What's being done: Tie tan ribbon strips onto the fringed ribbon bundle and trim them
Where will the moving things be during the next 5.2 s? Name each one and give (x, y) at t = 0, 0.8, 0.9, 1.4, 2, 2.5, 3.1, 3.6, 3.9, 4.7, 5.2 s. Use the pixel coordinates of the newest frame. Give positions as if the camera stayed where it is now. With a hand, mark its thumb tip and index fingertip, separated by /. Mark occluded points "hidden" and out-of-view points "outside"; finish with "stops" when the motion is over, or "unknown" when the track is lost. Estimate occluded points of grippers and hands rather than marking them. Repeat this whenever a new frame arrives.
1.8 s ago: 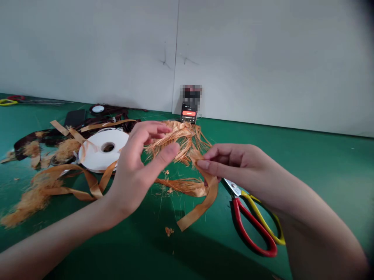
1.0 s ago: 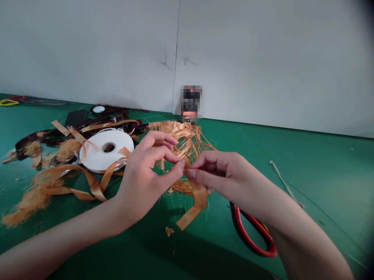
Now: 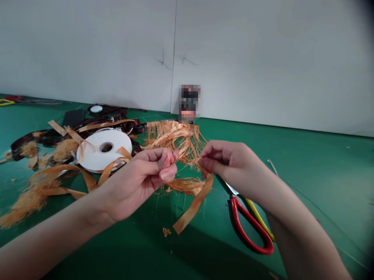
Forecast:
short tan ribbon strip: (200, 198) (203, 188) (196, 191) (186, 195) (187, 196) (196, 192) (184, 189) (172, 200) (174, 202) (177, 203) (183, 202)
left hand: (174, 169)/(161, 171) (197, 191)/(194, 188) (188, 171)/(185, 165) (180, 162)/(182, 169) (181, 164)/(180, 175) (180, 162)/(179, 174) (180, 152)/(181, 156) (190, 169)/(182, 162) (191, 168)/(182, 161) (189, 169)/(182, 164) (190, 168)/(182, 160)
right hand: (198, 162)/(202, 169) (195, 154)/(199, 158) (193, 157)/(195, 161) (189, 163)/(189, 178) (190, 165)/(189, 171) (189, 158)/(193, 169) (190, 156)/(192, 167) (193, 159)/(196, 147) (204, 149)/(212, 134) (206, 147)/(215, 133) (199, 156)/(206, 140)

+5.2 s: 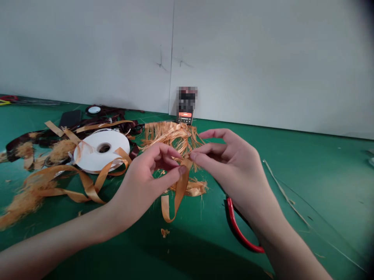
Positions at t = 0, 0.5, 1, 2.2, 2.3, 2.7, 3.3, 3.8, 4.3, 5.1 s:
short tan ribbon strip: (178, 199) (199, 150) (213, 139) (188, 206) (187, 207) (179, 208) (182, 209) stops
left hand: (185, 167)/(177, 159) (184, 164)/(184, 174) (169, 141)/(168, 141) (182, 168)/(182, 162) (182, 165)/(181, 158) (191, 173)/(184, 158) (192, 179)/(186, 165) (191, 180)/(186, 165) (192, 180)/(185, 164) (192, 176)/(187, 162)
right hand: (193, 155)/(200, 140) (230, 130)/(241, 124) (262, 137)/(263, 131) (188, 161)/(187, 170) (189, 161)/(189, 170) (188, 155)/(187, 152) (181, 165)/(189, 151) (182, 164)/(189, 149) (185, 164)/(191, 147) (188, 164)/(192, 145)

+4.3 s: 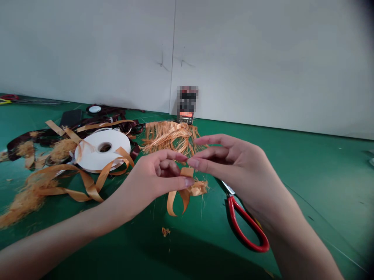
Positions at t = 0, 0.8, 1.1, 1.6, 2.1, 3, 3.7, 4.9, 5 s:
short tan ribbon strip: (183, 210) (186, 209) (185, 204) (184, 196) (182, 200) (168, 226) (175, 230) (174, 219) (174, 220)
left hand: (195, 179)/(187, 163) (195, 176)/(189, 161) (193, 172)/(192, 167) (187, 166)/(186, 167) (190, 167)/(187, 173) (191, 191)/(182, 169) (197, 196)/(185, 179) (194, 184)/(182, 161) (193, 183)/(182, 160)
right hand: (188, 164)/(193, 146) (190, 164)/(195, 145) (194, 164)/(195, 150) (197, 166)/(196, 150) (194, 172)/(192, 154) (179, 176)/(188, 162) (184, 179)/(192, 160) (190, 160)/(199, 145) (185, 171)/(193, 151)

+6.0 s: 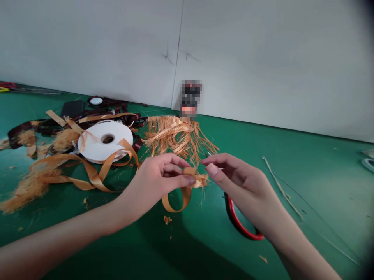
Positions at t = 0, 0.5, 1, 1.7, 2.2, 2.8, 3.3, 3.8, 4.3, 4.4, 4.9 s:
short tan ribbon strip: (179, 210) (188, 204) (188, 199) (189, 198) (190, 195) (189, 191) (192, 193) (192, 194) (186, 195) (184, 197) (182, 201)
left hand: (198, 177)/(188, 168) (211, 168)/(195, 145) (209, 168)/(195, 146) (209, 170)/(196, 153) (200, 157)/(196, 161) (192, 148)/(187, 153) (197, 149)/(198, 156) (198, 154)/(197, 160) (197, 159)/(192, 151) (198, 161)/(192, 153) (199, 161)/(190, 148)
right hand: (204, 166)/(203, 167) (210, 141)/(214, 146) (204, 154)/(206, 140) (214, 150)/(222, 139) (203, 160)/(206, 148) (207, 155)/(215, 141) (205, 155)/(209, 145) (203, 157)/(207, 146) (229, 134)/(235, 129) (219, 138)/(229, 132) (209, 144)/(232, 140)

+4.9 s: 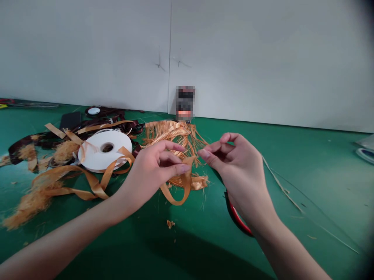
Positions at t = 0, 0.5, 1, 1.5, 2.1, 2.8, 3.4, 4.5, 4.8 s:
scissors with red and yellow handles: (233, 208) (233, 208) (233, 208) (233, 208) (233, 208) (235, 191) (248, 191) (219, 188) (218, 188)
left hand: (193, 165)/(184, 153) (189, 160)/(185, 160) (194, 167)/(192, 171) (196, 170)/(193, 175) (193, 168)/(189, 174) (183, 159)/(180, 148) (182, 159)/(178, 146) (179, 168)/(184, 152) (180, 168)/(185, 151)
right hand: (200, 149)/(221, 144) (235, 183)/(242, 187) (205, 170)/(202, 165) (218, 169)/(204, 176) (239, 165)/(224, 166) (244, 204)/(247, 201) (240, 198)/(252, 199) (214, 197)/(227, 196) (215, 196)/(225, 196)

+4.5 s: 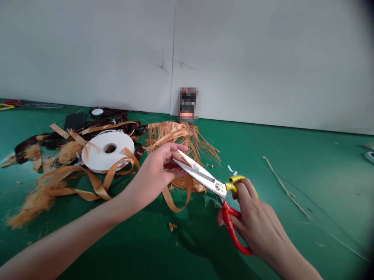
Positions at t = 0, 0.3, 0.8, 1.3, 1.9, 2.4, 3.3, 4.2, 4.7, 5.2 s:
short tan ribbon strip: (181, 209) (181, 210) (181, 207) (182, 206) (181, 207) (184, 199) (182, 196) (179, 200) (177, 201) (179, 195)
scissors with red and yellow handles: (224, 192) (222, 192) (229, 194) (240, 195) (235, 204) stops
left hand: (183, 171)/(187, 154) (184, 171)/(189, 154) (191, 167)/(188, 154) (191, 162)/(190, 158) (191, 162)/(190, 166) (192, 159)/(190, 161) (196, 164)/(190, 152) stops
right hand: (219, 201)/(231, 200) (219, 199)/(229, 200) (229, 198)/(229, 200) (242, 201)/(251, 213) (209, 170)/(211, 180) (197, 163)/(193, 171) (195, 164)/(194, 168) (197, 161)/(196, 165) (203, 140)/(204, 153) (199, 148)/(200, 146)

